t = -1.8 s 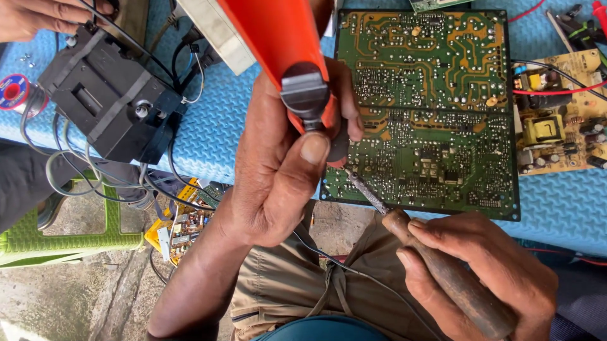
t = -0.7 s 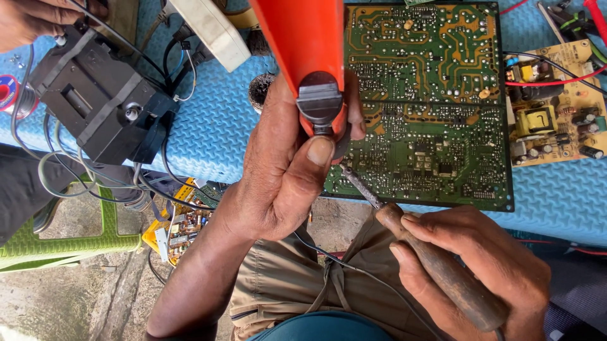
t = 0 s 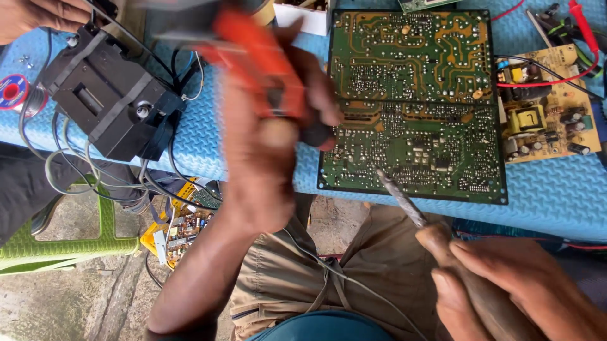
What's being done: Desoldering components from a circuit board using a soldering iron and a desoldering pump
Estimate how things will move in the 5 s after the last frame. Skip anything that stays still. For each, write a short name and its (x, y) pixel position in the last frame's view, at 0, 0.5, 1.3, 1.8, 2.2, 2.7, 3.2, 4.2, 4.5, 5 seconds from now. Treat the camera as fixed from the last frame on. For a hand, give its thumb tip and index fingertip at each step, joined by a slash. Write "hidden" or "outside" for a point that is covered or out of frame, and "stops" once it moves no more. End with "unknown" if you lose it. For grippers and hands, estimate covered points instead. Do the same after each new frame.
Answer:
red desoldering pump: (261, 71) (108, 135) (170, 116) (173, 133) (179, 142) (188, 137) (227, 171) (241, 91) (292, 82) (306, 85)
wooden-handled soldering iron: (453, 260) (415, 237) (421, 234) (426, 235) (429, 230) (421, 228) (413, 236) stops
left hand: (286, 125)/(310, 36) (127, 192)/(214, 144) (82, 162)/(227, 177) (90, 170)/(255, 184) (89, 168)/(231, 193) (152, 162)/(232, 175) (181, 182)/(244, 204) (281, 140)/(270, 45) (316, 130)/(326, 110) (323, 134)/(337, 92)
right hand: (441, 265)/(452, 239) (389, 231)/(398, 211) (394, 232)/(402, 208) (400, 235)/(404, 209) (402, 234)/(402, 207) (395, 221)/(403, 198) (389, 233)/(393, 206) (383, 231)/(389, 212) stops

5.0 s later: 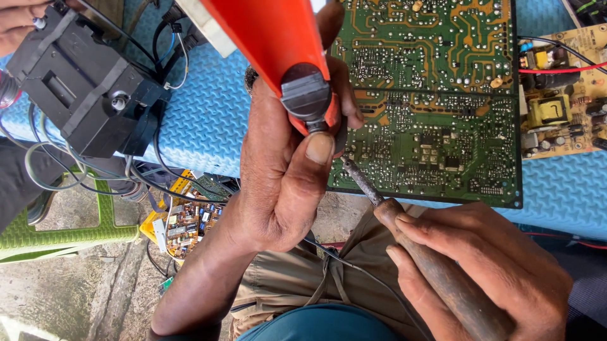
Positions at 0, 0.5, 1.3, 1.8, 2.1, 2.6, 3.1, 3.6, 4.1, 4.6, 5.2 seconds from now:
red desoldering pump: (299, 81) (418, 120) (254, 164) (266, 166) (267, 167) (269, 167) stops
wooden-handled soldering iron: (422, 251) (505, 282) (432, 251) (430, 249) (424, 247) (414, 251) (412, 250) stops
left hand: (320, 143)/(338, 88) (365, 189)/(388, 98) (309, 189)/(289, 165) (320, 192)/(299, 168) (320, 192)/(299, 169) (322, 192)/(302, 172) stops
right hand: (388, 245)/(396, 222) (503, 339)/(486, 287) (415, 248)/(424, 217) (416, 246)/(421, 218) (409, 246)/(411, 216) (400, 245)/(407, 222) (399, 252)/(406, 221) (393, 248)/(401, 223) (394, 249)/(401, 227) (394, 252)/(403, 226) (400, 247)/(405, 223)

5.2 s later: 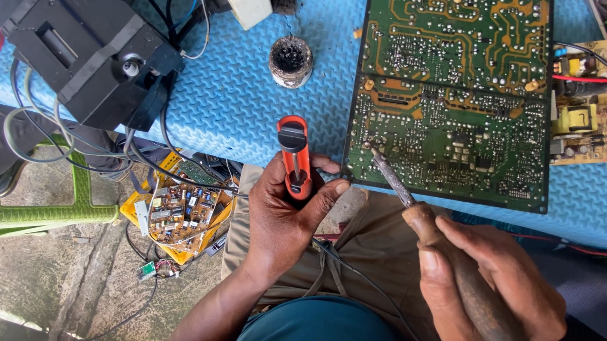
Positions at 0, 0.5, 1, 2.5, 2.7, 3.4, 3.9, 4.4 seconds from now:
red desoldering pump: (295, 157) (277, 154) (238, 162) (285, 105) (290, 101) (519, 77) (196, 144) (239, 162)
wooden-handled soldering iron: (441, 250) (441, 254) (444, 255) (442, 252) (440, 252) (498, 304) (462, 265) (431, 241)
left hand: (343, 183)/(326, 168) (320, 183)/(311, 161) (186, 170)/(279, 197) (371, 152)/(297, 4) (374, 152)/(308, 6) (466, 150)/(481, 74) (225, 181)/(223, 112) (259, 187)/(273, 153)
right hand: (431, 247)/(438, 223) (425, 256)/(437, 222) (428, 256)/(437, 218) (423, 266)/(441, 218) (421, 269)/(437, 219) (533, 321)/(530, 301) (462, 294)/(477, 268) (435, 261)/(447, 231)

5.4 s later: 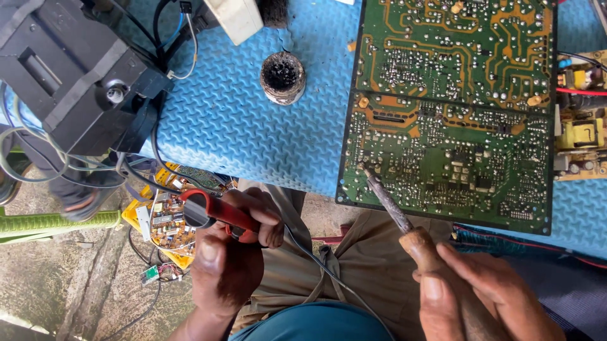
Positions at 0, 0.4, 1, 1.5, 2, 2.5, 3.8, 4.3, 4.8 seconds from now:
red desoldering pump: (220, 213) (219, 225) (206, 250) (204, 258) (244, 155) (354, 90) (138, 166) (218, 158) (213, 193)
wooden-handled soldering iron: (432, 265) (440, 262) (445, 262) (443, 263) (435, 268) (437, 265) (489, 289) (574, 259) hidden
left hand: (213, 242)/(273, 222) (194, 255)/(266, 244) (153, 285)/(261, 262) (229, 273)/(255, 264) (337, 205)/(262, 25) (424, 178)/(393, 108) (151, 187)/(160, 73) (217, 188)/(214, 122) (213, 227)/(224, 180)
right hand: (447, 287)/(430, 247) (439, 272)/(437, 235) (441, 271)/(440, 237) (441, 273)/(440, 236) (429, 285)/(434, 230) (429, 293)/(428, 255) (506, 313)/(491, 279) (568, 261)/(548, 226) (600, 264)/outside

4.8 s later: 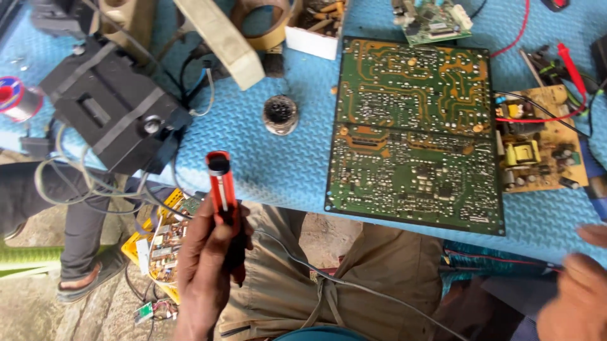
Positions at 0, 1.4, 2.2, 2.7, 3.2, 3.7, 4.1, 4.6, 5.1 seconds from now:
red desoldering pump: (225, 204) (230, 219) (229, 226) (231, 229) (268, 92) (332, 5) (323, 27) (304, 75) (288, 217)
wooden-handled soldering iron: hidden (298, 30) (300, 7) (323, 5) (373, 1) (582, 36) outside (510, 15) (335, 22)
small white cardboard box: (315, 27) (315, 27) (276, 24) (283, 10) outside outside hidden hidden (287, 6)
left hand: (224, 231)/(233, 195) (246, 239)/(234, 216) (249, 242)/(241, 233) (248, 242)/(242, 244) (263, 121)/(260, 83) (316, 9)/outside outside (311, 109)/(317, 103) (305, 231)/(303, 223)
right hand: (566, 270)/(569, 248) (299, 41)/(289, 13) (298, 15)/outside (318, 10)/outside (395, 24)/outside (561, 49)/outside outside outside (338, 41)/(304, 21)

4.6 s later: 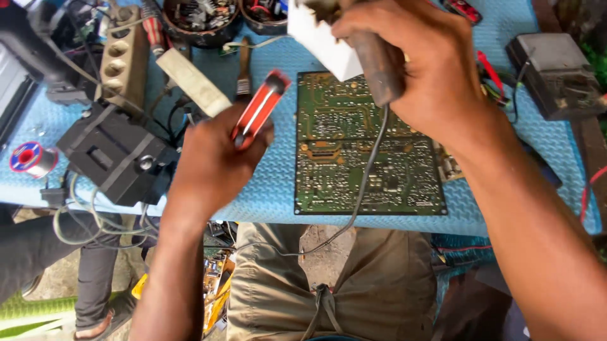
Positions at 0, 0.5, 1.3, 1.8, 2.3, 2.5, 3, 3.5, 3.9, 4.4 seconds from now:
red desoldering pump: (258, 112) (264, 227) (230, 229) (240, 233) (229, 245) (238, 248) (235, 248) (211, 244) (210, 253) (271, 282)
wooden-handled soldering iron: (372, 57) (281, 69) (279, 49) (280, 59) (266, 74) (264, 75) (251, 80) (244, 80) (240, 82) (242, 92)
small white cardboard box: (324, 38) (236, 70) (239, 64) (232, 64) (210, 60) stops
left hand: (268, 136)/(272, 131) (280, 238)/(278, 231) (246, 224)/(238, 230) (249, 229)/(247, 221) (235, 242)/(233, 237) (243, 246)/(241, 239) (241, 247)/(237, 242) (219, 250)/(215, 254) (229, 257)/(207, 244) (277, 294)/(267, 256)
right hand: (364, 40)/(342, 30) (290, 82)/(258, 72) (279, 76)/(258, 42) (288, 72)/(258, 50) (283, 86)/(253, 66) (277, 83)/(248, 67) (254, 92)/(240, 68) (256, 83)/(232, 67) (273, 91)/(235, 59) (269, 294)/(246, 264)

